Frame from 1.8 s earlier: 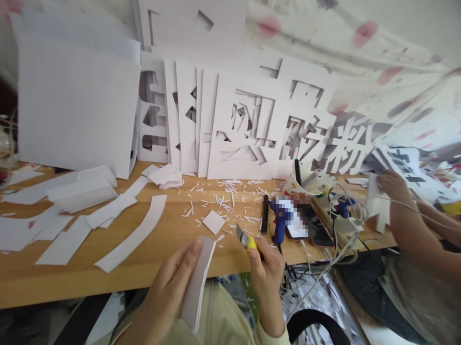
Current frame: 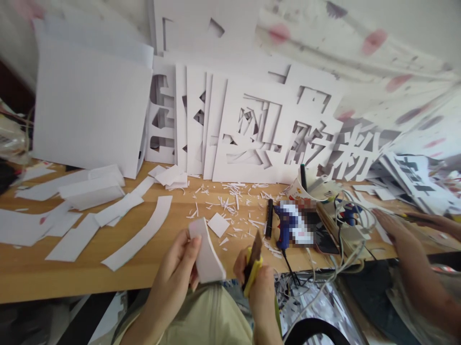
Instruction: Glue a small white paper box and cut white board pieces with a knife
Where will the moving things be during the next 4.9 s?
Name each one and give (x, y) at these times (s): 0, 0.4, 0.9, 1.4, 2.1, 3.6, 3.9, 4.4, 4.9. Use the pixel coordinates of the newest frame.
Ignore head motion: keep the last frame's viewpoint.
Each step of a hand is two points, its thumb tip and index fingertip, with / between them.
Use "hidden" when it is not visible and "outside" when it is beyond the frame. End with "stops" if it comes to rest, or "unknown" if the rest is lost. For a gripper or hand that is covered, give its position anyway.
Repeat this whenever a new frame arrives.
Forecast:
yellow utility knife: (253, 266) (231, 260) (230, 264) (245, 242) (257, 261) (245, 256) (251, 253) (245, 243) (246, 235)
white board strip with bevelled edge: (207, 252) (199, 242) (201, 258) (201, 262) (213, 241) (212, 237) (154, 216) (147, 214) (158, 217)
left hand: (202, 232)/(203, 241) (190, 241)/(202, 238) (183, 260)/(203, 255) (192, 259)/(203, 255) (213, 234)/(208, 236) (218, 239)/(209, 256) (157, 217)/(149, 230) (141, 224)/(145, 214) (157, 229)/(157, 220)
right hand: (258, 262)/(239, 273) (224, 263)/(222, 270) (222, 258)/(229, 275) (238, 242)/(240, 259) (233, 254)/(233, 264) (226, 250)/(228, 265) (246, 242)/(243, 253) (244, 234)/(243, 245) (245, 235)/(245, 244)

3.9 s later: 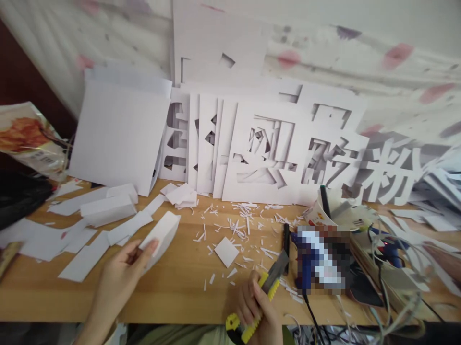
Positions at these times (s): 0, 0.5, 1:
yellow utility knife: (261, 295) (254, 281) (256, 271)
left hand: (161, 242)/(152, 255) (144, 248)/(150, 236) (160, 254)/(161, 243)
right hand: (254, 281)/(252, 293) (253, 269)/(252, 282) (254, 271)/(254, 282)

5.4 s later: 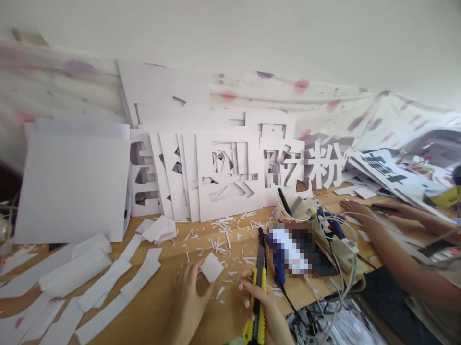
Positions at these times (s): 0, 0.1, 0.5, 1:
yellow utility knife: (259, 297) (257, 295) (243, 274) (241, 265)
small square white board piece: (211, 267) (211, 268) (216, 267) (220, 259)
left hand: (208, 278)/(204, 263) (206, 277)/(204, 261) (202, 272)/(202, 252) (140, 296)/(140, 287)
right hand: (243, 278)/(242, 276) (241, 275)/(239, 274) (223, 265)/(227, 273) (223, 255)/(231, 262)

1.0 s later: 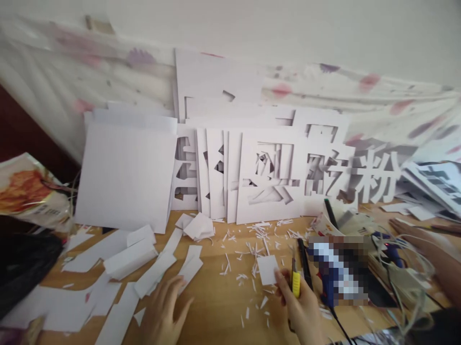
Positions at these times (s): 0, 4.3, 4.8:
left hand: (189, 293)/(188, 284) (193, 231)/(200, 220) (198, 224)/(191, 215)

